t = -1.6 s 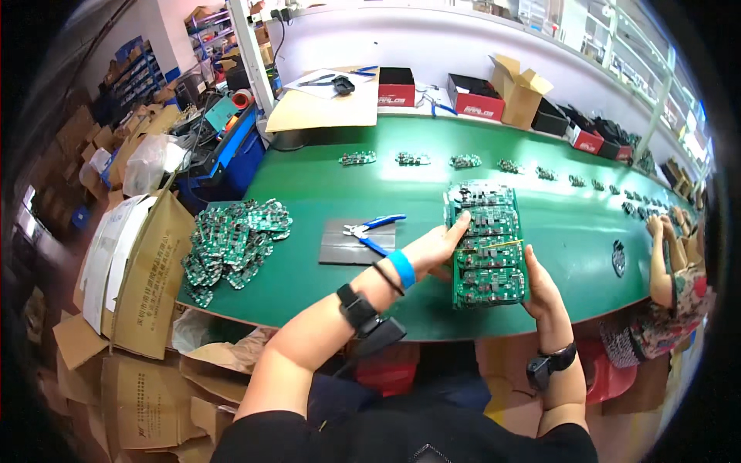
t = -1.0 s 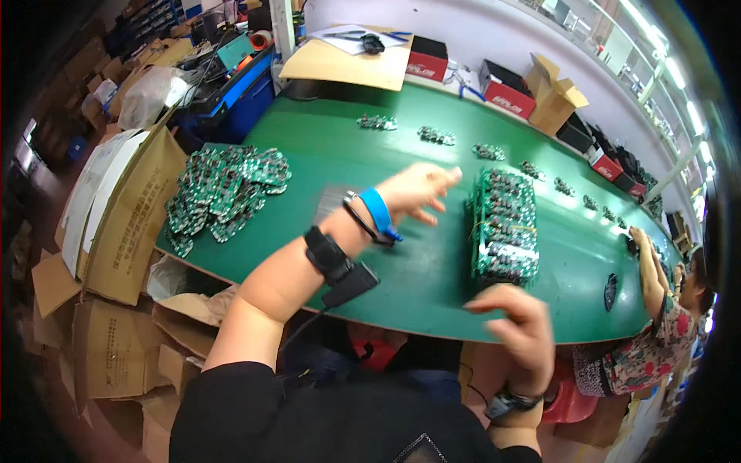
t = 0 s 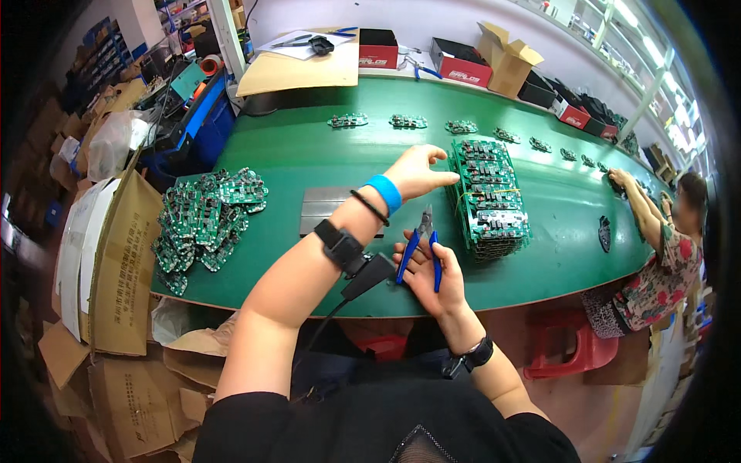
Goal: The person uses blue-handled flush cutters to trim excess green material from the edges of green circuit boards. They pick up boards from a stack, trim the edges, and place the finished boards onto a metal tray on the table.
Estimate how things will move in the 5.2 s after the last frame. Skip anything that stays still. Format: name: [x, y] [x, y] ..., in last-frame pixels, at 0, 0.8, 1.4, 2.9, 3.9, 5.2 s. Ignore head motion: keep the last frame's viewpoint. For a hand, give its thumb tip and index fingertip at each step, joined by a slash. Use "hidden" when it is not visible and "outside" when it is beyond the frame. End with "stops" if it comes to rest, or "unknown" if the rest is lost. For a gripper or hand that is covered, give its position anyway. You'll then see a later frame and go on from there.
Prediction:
blue-handled flush cutters: [421, 245] [445, 231] [437, 248] [436, 248] [433, 250] [439, 237]
yellow rubber band: [487, 191] [487, 191] [483, 174] hidden hidden hidden
small green circuit board: hidden hidden hidden hidden [179, 170] [330, 120]
left hand: [455, 179]/[441, 157] [474, 196]/[444, 160] [469, 196]/[459, 188] [163, 231]/[161, 228] [187, 148]/[183, 143] [321, 120]/[322, 116]
right hand: [435, 243]/[406, 234] [457, 232]/[433, 223] [448, 255]/[424, 241] [445, 261]/[432, 234] [439, 266]/[428, 240] [440, 263]/[426, 244]

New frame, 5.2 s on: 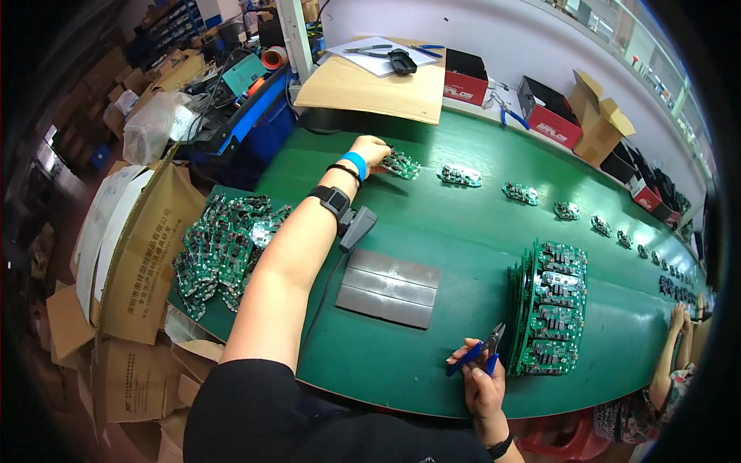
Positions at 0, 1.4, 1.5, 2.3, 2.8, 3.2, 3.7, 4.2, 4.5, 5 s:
blue-handled flush cutters: [483, 351] [480, 352] [479, 353] [552, 304] [548, 294] [615, 300] [665, 377] [452, 343] [399, 349] [397, 357]
green four-board circuit panel: [559, 308] [559, 308] [559, 308] [559, 308] [556, 295] [590, 319] [624, 356] [346, 351] [343, 371] [348, 382]
small green circuit board: [401, 164] [427, 184] stops
small green circuit board: hidden [350, 150] [351, 150] [339, 256] stops
left hand: [390, 153]/[392, 148] [357, 162]/[346, 146] [362, 162]/[353, 135] [533, 292]/[540, 294] [528, 301]/[527, 282] [530, 315]/[526, 283] [525, 328]/[530, 292] [306, 320]/[353, 308] [316, 345]/[340, 320] [323, 359]/[349, 333]
right hand: [474, 370]/[468, 340] [469, 372]/[465, 340] [465, 376]/[464, 342] [527, 334]/[564, 308] [526, 319]/[561, 299] [600, 320]/[610, 292] [636, 396]/[659, 354] [444, 375]/[442, 329] [415, 368]/[411, 328] [417, 373]/[407, 335]

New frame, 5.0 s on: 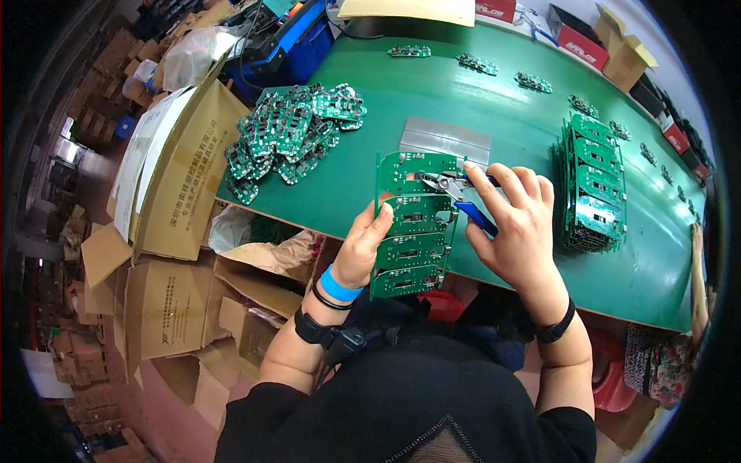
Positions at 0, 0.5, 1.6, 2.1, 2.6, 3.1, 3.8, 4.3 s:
blue-handled flush cutters: [463, 197] [464, 198] [463, 216] [455, 222] [456, 221] [456, 221] [484, 212] [468, 218]
green four-board circuit panel: [416, 225] [418, 228] [393, 226] [414, 217] [416, 216] [413, 217] [398, 220] [399, 226]
left hand: [388, 203]/[412, 182] [388, 203]/[416, 183] [355, 192]/[402, 177] [370, 187]/[402, 172] [381, 187]/[411, 175] [378, 188]/[409, 175] [360, 186]/[400, 178] [359, 190]/[410, 178]
right hand: [483, 221]/[472, 166] [481, 219]/[472, 169] [476, 240]/[474, 195] [471, 248]/[464, 196] [479, 247]/[466, 193] [478, 247]/[464, 194] [493, 236]/[490, 190] [480, 242]/[480, 198]

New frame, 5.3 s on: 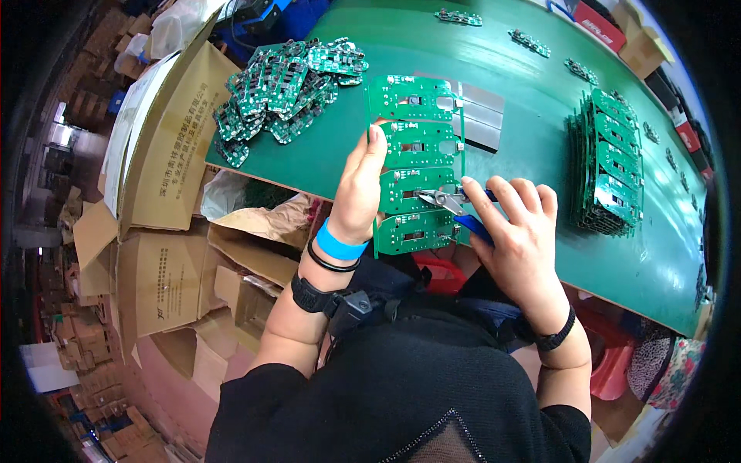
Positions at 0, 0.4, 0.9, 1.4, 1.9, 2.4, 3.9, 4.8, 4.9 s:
blue-handled flush cutters: [460, 208] [473, 198] [485, 185] [486, 220] [460, 226] [459, 224] [487, 187] [535, 184] [535, 184]
green four-board circuit panel: [417, 166] [410, 167] [402, 190] [408, 151] [413, 146] [413, 144] [397, 181] [427, 70] [431, 66]
left hand: [375, 124]/[410, 112] [361, 126]/[402, 118] [360, 148]/[416, 137] [353, 110]/[411, 109] [359, 102]/[410, 102] [361, 99]/[411, 99] [357, 143]/[410, 133] [441, 60]/[448, 26] [448, 61]/[455, 30]
right hand: [479, 235]/[469, 182] [486, 226]/[484, 176] [491, 211]/[494, 165] [500, 246]/[497, 193] [479, 253]/[469, 199] [480, 246]/[468, 196] [492, 209]/[502, 163] [453, 196]/[460, 193] [451, 195]/[459, 193]

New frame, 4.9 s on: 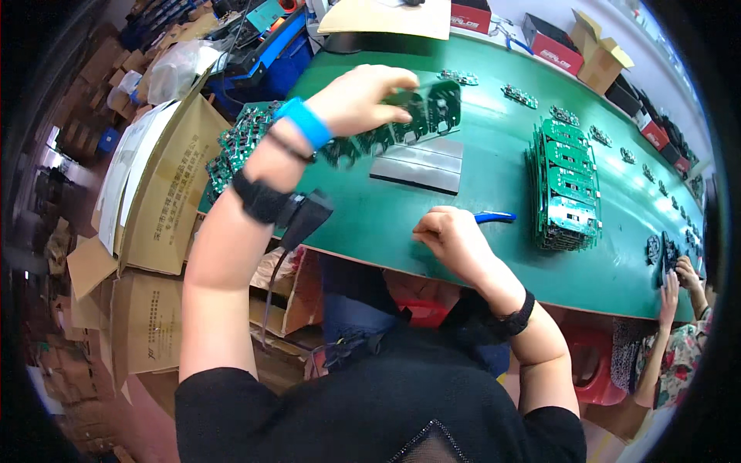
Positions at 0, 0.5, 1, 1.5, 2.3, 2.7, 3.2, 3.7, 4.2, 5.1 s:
green four-board circuit panel: [391, 125] [425, 132] [426, 136] [434, 133] [378, 118] [403, 142] [415, 133] [415, 135] hidden hidden
small green circuit board: hidden hidden hidden hidden hidden hidden hidden hidden [392, 103] [440, 60]
small green circuit board: hidden hidden hidden hidden hidden hidden hidden hidden [379, 124] [420, 88]
small green circuit board: hidden hidden hidden hidden hidden hidden hidden hidden [441, 123] [450, 175]
left hand: [405, 119]/[411, 90] [435, 128]/[445, 113] [438, 132]/[447, 119] [449, 112]/[442, 102] [386, 84]/[388, 89] [416, 95]/[420, 114] [414, 126]/[412, 121] [410, 129]/[409, 118] [414, 103]/[406, 97] [416, 59]/[402, 58]
right hand: [417, 236]/[424, 234] [424, 234]/[421, 235] [431, 226]/[424, 222] [451, 205]/[441, 187] [466, 192]/[463, 166] [442, 144]/[445, 134] [442, 130]/[450, 123] [442, 139]/[448, 129] [452, 111]/[463, 112] [449, 195]/[449, 183]

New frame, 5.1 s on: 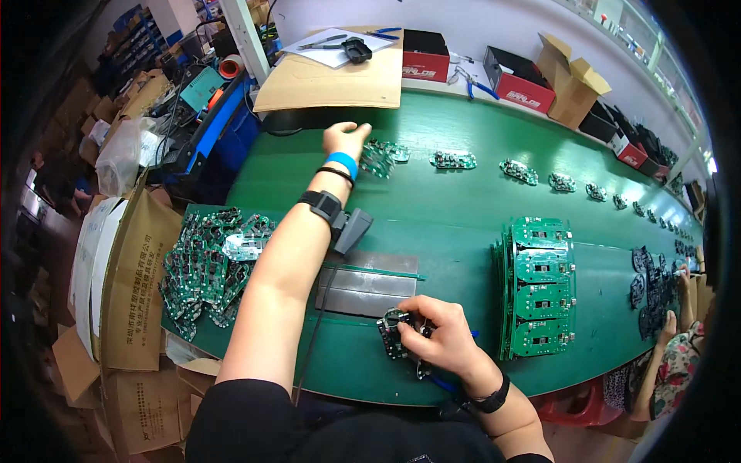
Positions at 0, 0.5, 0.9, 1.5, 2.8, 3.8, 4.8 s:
small green circuit board: [373, 163] [324, 146] [334, 153] stops
small green circuit board: [396, 332] [397, 326] [401, 308] [275, 150] stops
small green circuit board: hidden hidden hidden hidden [405, 326] [247, 296] hidden
thin green edge strip: [370, 270] [370, 270] [373, 281] [377, 299] hidden [350, 311] [337, 344]
green four-board circuit panel: [543, 285] [543, 285] [543, 285] [543, 285] [543, 285] [543, 285] [455, 312]
left hand: [367, 128]/[352, 127] [315, 114]/[311, 123] [409, 299]/[443, 258] [267, 144]/[260, 140] [410, 328]/[427, 280] [252, 310]/[247, 293] [377, 351]/[409, 315]
right hand: [402, 327]/[403, 312] [408, 317]/[410, 302] [422, 301]/[425, 283] [422, 298]/[422, 272] [413, 307]/[425, 272] [394, 318]/[392, 311] [450, 372]/[499, 309]

